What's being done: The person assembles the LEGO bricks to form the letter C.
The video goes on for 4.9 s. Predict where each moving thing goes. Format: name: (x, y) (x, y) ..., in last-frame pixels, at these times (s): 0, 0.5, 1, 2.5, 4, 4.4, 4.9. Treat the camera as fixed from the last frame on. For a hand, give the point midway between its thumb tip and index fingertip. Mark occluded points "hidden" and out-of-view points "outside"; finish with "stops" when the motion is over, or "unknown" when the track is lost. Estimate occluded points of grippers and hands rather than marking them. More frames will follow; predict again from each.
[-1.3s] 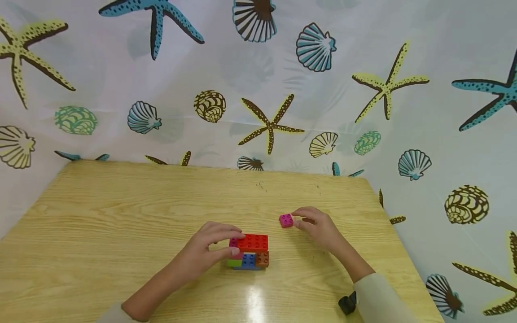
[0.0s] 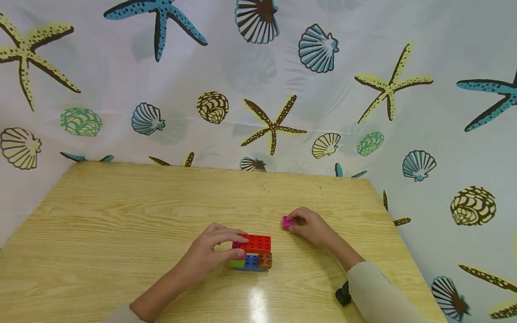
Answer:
small magenta LEGO brick: (288, 223) (283, 231) (275, 251) (272, 252) (273, 251) (273, 251) (268, 248)
right hand: (271, 218) (266, 225) (260, 241) (257, 246) (259, 242) (260, 243) (255, 238)

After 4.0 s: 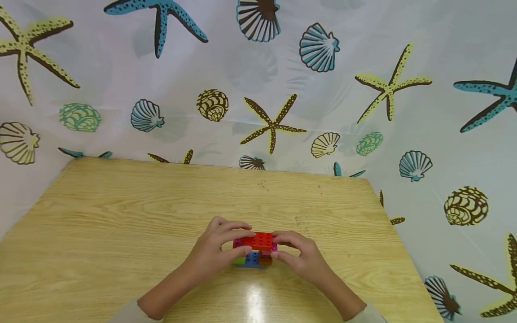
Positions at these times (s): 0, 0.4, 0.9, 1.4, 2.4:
multicolored LEGO brick assembly: (252, 249) (252, 248) (248, 247) (242, 238) (242, 239)
small magenta LEGO brick: (271, 249) (272, 249) (266, 246) (259, 227) (257, 227)
left hand: (241, 234) (228, 236) (225, 235) (220, 217) (221, 215)
right hand: (258, 241) (258, 241) (253, 236) (246, 220) (243, 218)

